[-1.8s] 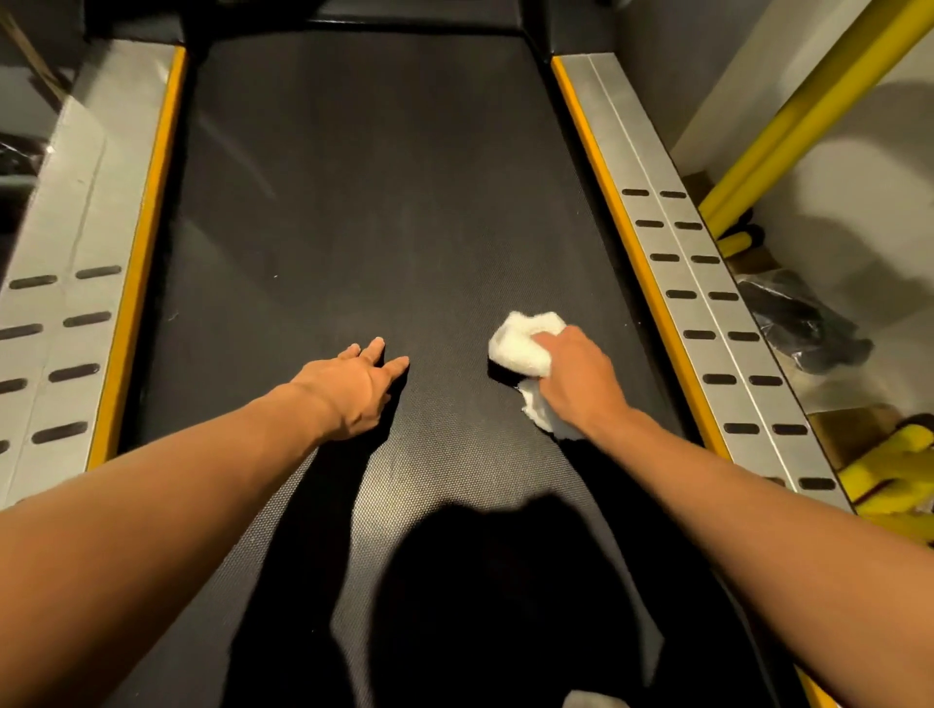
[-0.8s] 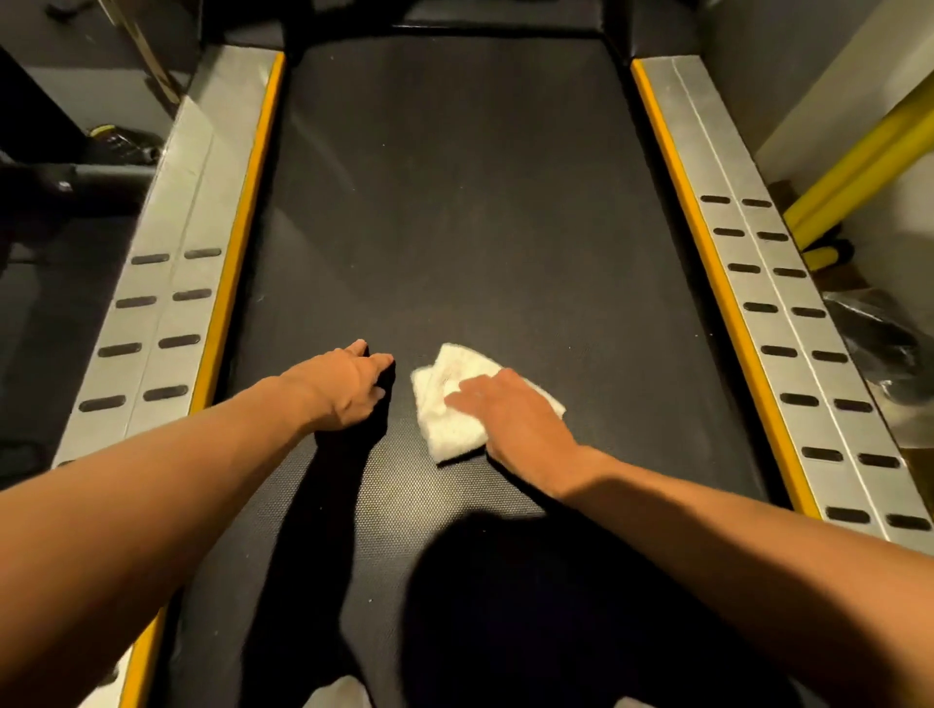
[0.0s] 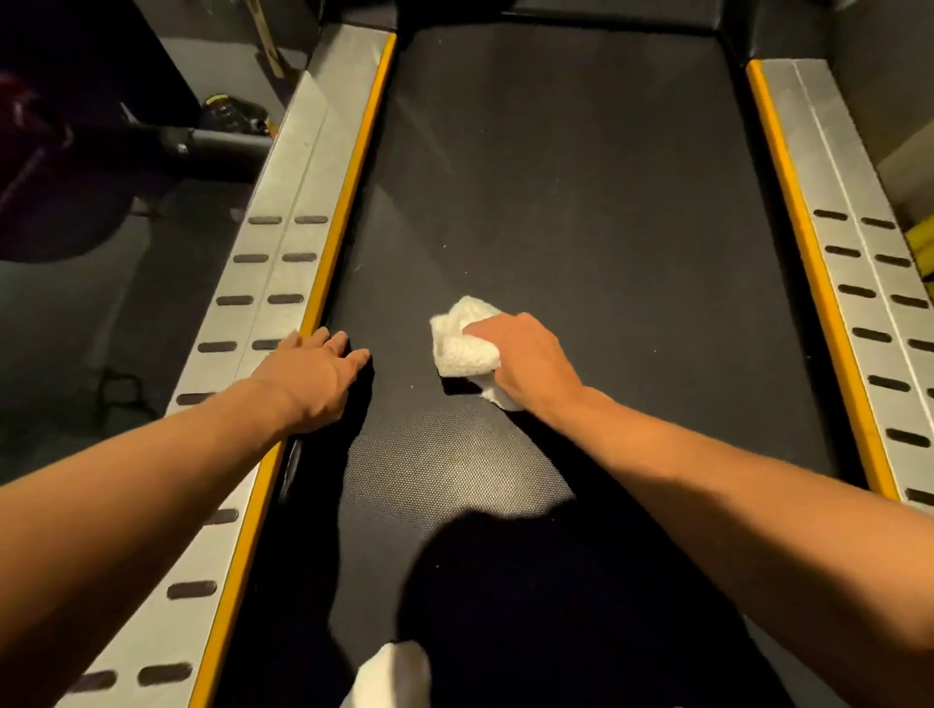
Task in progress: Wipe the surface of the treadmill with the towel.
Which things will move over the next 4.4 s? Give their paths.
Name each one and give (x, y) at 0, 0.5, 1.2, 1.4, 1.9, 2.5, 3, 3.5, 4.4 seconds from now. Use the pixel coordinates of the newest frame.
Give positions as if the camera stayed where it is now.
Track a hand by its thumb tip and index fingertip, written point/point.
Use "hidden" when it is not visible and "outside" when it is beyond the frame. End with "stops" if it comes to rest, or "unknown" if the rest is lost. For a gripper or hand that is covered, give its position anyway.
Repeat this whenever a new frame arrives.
white towel: (473, 346) (408, 352) (354, 415) (374, 379) (374, 424) (354, 420) (335, 468) (338, 543) (422, 534)
left hand: (346, 383)/(365, 336) (309, 401)/(314, 335) (286, 391)/(305, 334) (289, 408)/(309, 356) (284, 437)/(308, 378) (250, 450)/(286, 376) (256, 448)/(288, 380) (259, 486)/(294, 416) (298, 521)/(302, 470)
right hand: (482, 370)/(467, 349) (428, 382)/(400, 343) (371, 433)/(341, 398) (396, 410)/(355, 378) (404, 469)/(363, 443) (381, 447)/(345, 409) (365, 494)/(327, 458) (381, 548)/(322, 536) (446, 552)/(401, 530)

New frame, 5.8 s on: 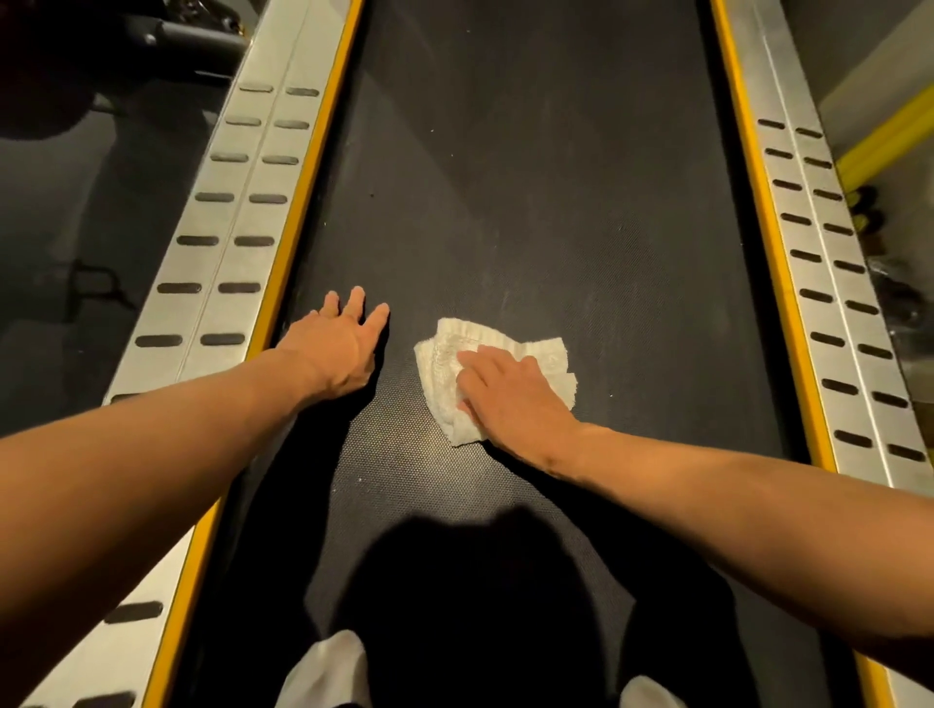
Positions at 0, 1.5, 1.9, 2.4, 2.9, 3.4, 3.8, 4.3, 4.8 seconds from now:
white towel: (485, 378) (506, 365) (507, 357) (525, 335) (546, 362) (565, 335) (590, 349) (550, 407) (590, 425)
left hand: (374, 352)/(382, 298) (376, 360)/(382, 299) (380, 361)/(384, 300) (382, 355)/(385, 298) (435, 359)/(435, 307) (447, 362)/(434, 318) (463, 371)/(460, 328) (475, 352)/(467, 317) (473, 350)/(468, 310)
right hand: (468, 397)/(468, 387) (497, 354)/(503, 363) (531, 383)/(499, 348) (563, 351)/(528, 314) (584, 386)/(555, 352) (602, 360)/(569, 318) (599, 379)/(597, 352) (553, 441)/(541, 395) (619, 456)/(591, 408)

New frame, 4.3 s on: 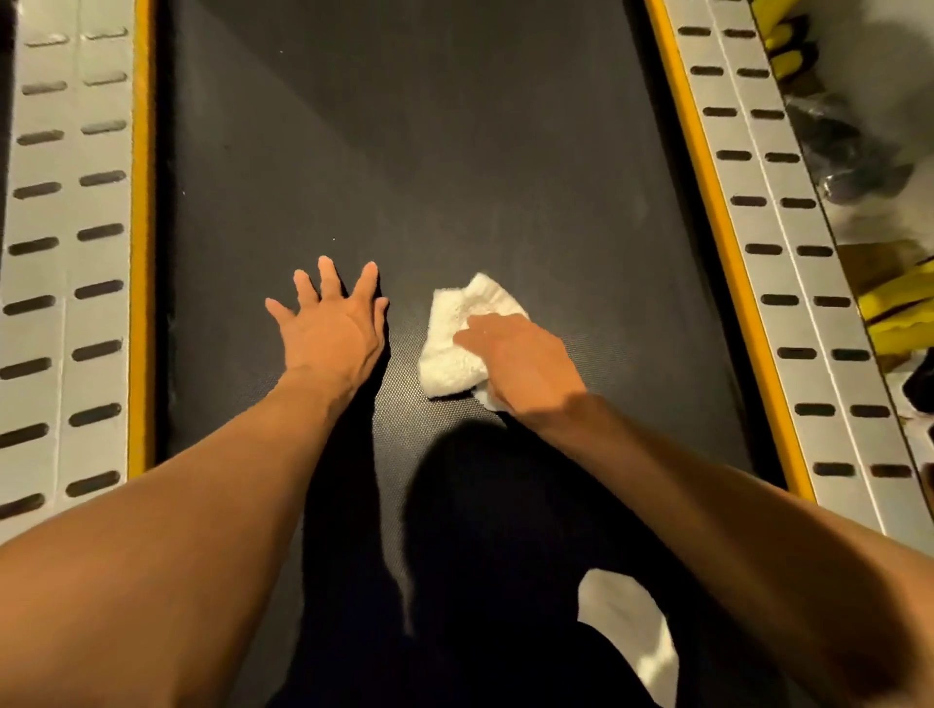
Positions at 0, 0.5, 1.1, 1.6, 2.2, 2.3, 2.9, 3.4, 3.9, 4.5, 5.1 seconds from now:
white towel: (468, 339) (513, 347) (545, 343) (594, 318) (652, 302) (598, 329) (454, 428) (383, 475) (325, 480) (282, 415) (229, 544)
left hand: (380, 299)/(365, 262) (378, 298)/(364, 255) (374, 295)/(364, 252) (374, 302)/(366, 258) (358, 386)/(360, 335) (346, 389)/(351, 339) (280, 424)/(293, 370) (260, 446)/(280, 382) (251, 430)/(271, 382) (178, 453)/(189, 401) (140, 477)/(151, 433)
right hand: (478, 372)/(458, 328) (547, 371)/(511, 330) (557, 354)/(542, 332) (599, 343)/(586, 307) (670, 324)/(655, 287) (621, 363)/(596, 329) (470, 461)/(446, 430) (402, 505)/(413, 498) (364, 488)/(303, 474) (302, 452)/(284, 436) (264, 547)/(199, 565)

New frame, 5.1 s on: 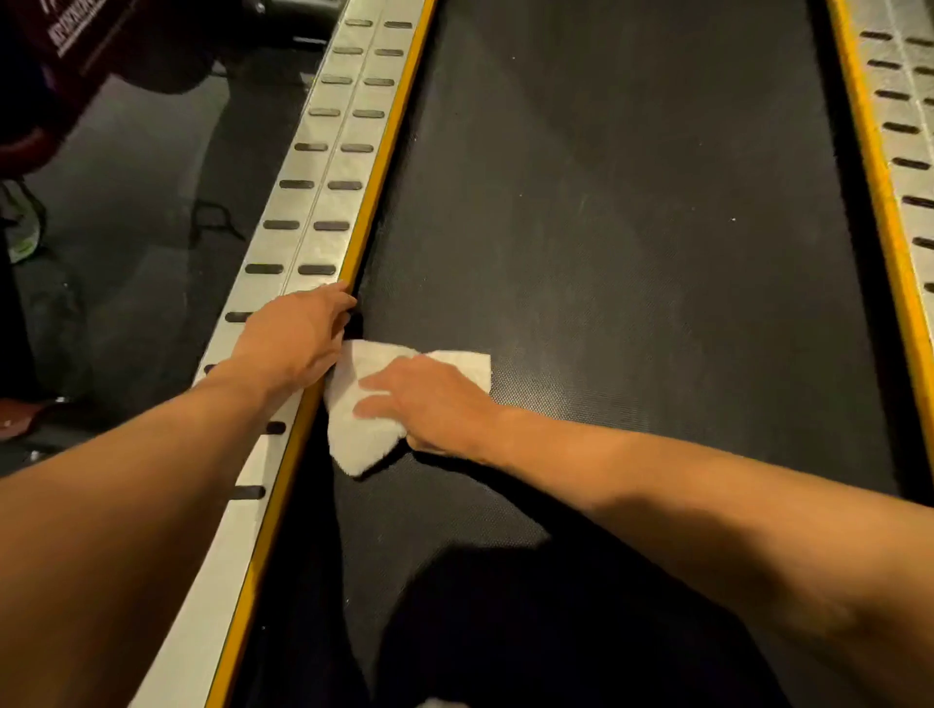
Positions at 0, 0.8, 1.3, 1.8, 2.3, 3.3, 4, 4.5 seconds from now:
white towel: (385, 399) (382, 399) (448, 448) (530, 475) (612, 504) (625, 416) (590, 464) (600, 536)
left hand: (340, 321)/(353, 295) (357, 329)/(350, 325) (386, 380)/(389, 352) (449, 385)/(438, 351) (475, 394)/(440, 361) (473, 526)/(453, 429) (465, 525)/(461, 426) (466, 519)/(460, 422)
right hand: (410, 412)/(359, 406) (400, 410)/(352, 399) (486, 478)/(436, 452) (567, 497)/(515, 486) (615, 494)/(592, 474) (617, 450)/(593, 407) (624, 502)/(575, 446) (619, 556)/(571, 515)

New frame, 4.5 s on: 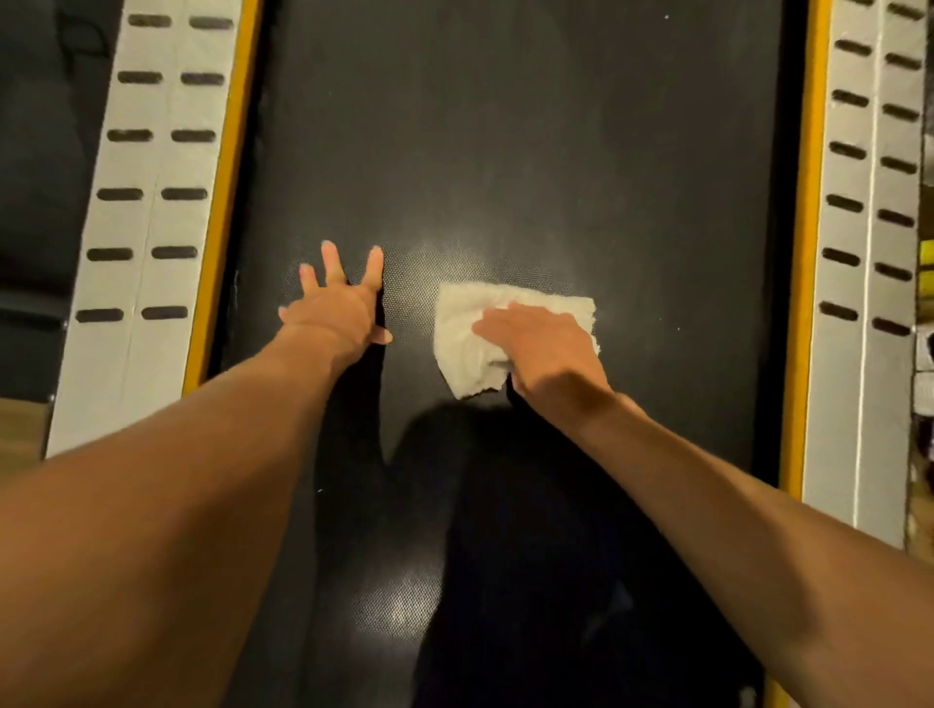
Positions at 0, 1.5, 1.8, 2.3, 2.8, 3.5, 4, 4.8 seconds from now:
white towel: (499, 333) (625, 329) (623, 320) (629, 329) (643, 370) (497, 350) (457, 345) (323, 398)
left hand: (388, 333)/(377, 246) (367, 354)/(350, 295) (362, 360)/(350, 298) (366, 351)/(345, 288) (367, 350)/(346, 284) (366, 356)/(351, 296) (366, 365)/(347, 306) (204, 409)/(201, 369)
right hand: (513, 346)/(476, 318) (661, 362)/(634, 315) (638, 342)/(630, 309) (644, 346)/(638, 327) (652, 395)/(658, 365) (532, 383)/(503, 348) (496, 374)/(467, 343) (362, 401)/(312, 375)

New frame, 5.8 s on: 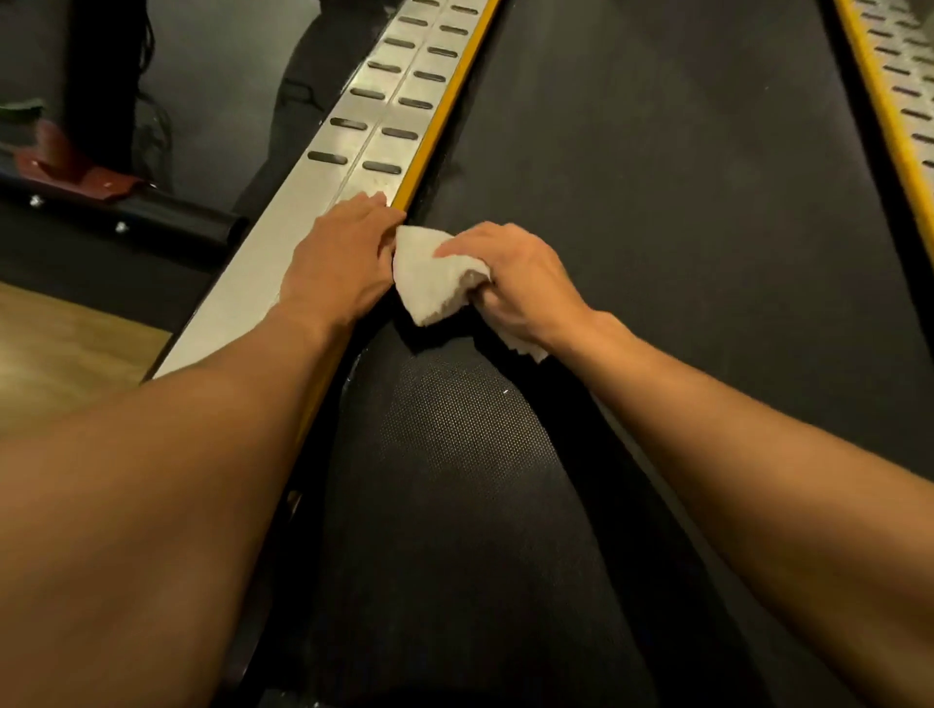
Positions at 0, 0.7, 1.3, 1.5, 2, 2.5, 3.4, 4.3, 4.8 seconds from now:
white towel: (445, 277) (435, 442) (441, 412) (437, 428) (442, 423) (522, 477) (685, 408) (784, 408) (723, 581)
left hand: (398, 236)/(400, 209) (402, 273)/(407, 227) (338, 407)/(346, 338) (337, 416)/(347, 344) (343, 405)/(351, 338) (427, 401)/(401, 349) (573, 465)/(544, 363) stops
right hand: (484, 286)/(439, 257) (493, 432)/(430, 423) (501, 427)/(443, 389) (489, 458)/(431, 418) (496, 454)/(437, 415) (579, 522)/(520, 474) (746, 433)/(692, 391) (832, 430)/(792, 391) (800, 628)/(726, 547)

